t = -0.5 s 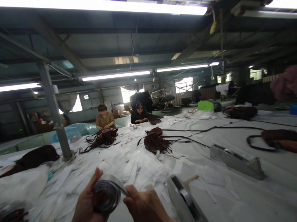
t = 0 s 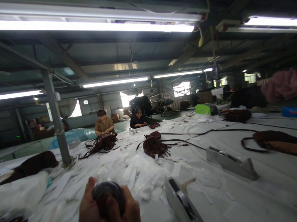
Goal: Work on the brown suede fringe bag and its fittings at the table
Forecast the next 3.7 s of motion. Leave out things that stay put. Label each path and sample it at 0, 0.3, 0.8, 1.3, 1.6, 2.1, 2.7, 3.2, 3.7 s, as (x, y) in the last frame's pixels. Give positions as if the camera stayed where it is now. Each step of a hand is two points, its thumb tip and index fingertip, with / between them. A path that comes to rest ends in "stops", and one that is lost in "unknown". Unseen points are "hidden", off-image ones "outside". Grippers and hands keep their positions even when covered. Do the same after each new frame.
coiled plastic-wrapped brown bag strap: (109, 197) (116, 219) (120, 213) outside (117, 220) outside outside (114, 220) outside
left hand: (100, 176)/(102, 185) (119, 194)/(120, 199) (110, 193)/(112, 186) (117, 201)/(124, 192) (116, 192)/(115, 194) (112, 198)/(106, 198) outside/(127, 209) (102, 186)/(101, 201) (106, 195)/(108, 205)
right hand: (113, 198)/(112, 196) (119, 221)/(121, 212) (121, 202)/(126, 206) outside/(123, 218) outside/(120, 217) outside/(131, 216) outside outside outside

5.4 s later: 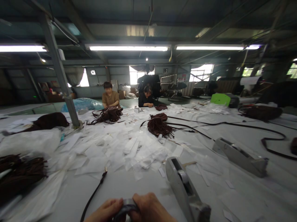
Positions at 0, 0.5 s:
left hand: (123, 195)/(125, 214) (119, 192)/(119, 207)
right hand: (129, 211)/(134, 207) (159, 183)/(151, 185)

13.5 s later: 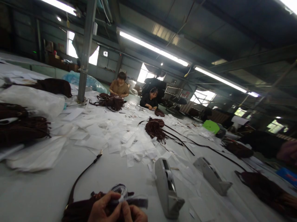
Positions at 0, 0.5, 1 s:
coiled plastic-wrapped brown bag strap: (119, 194) (120, 190) (130, 189)
small white paper strip: (122, 199) (120, 194) (122, 189)
left hand: (123, 201)/(121, 198) (120, 184)/(117, 188) unknown

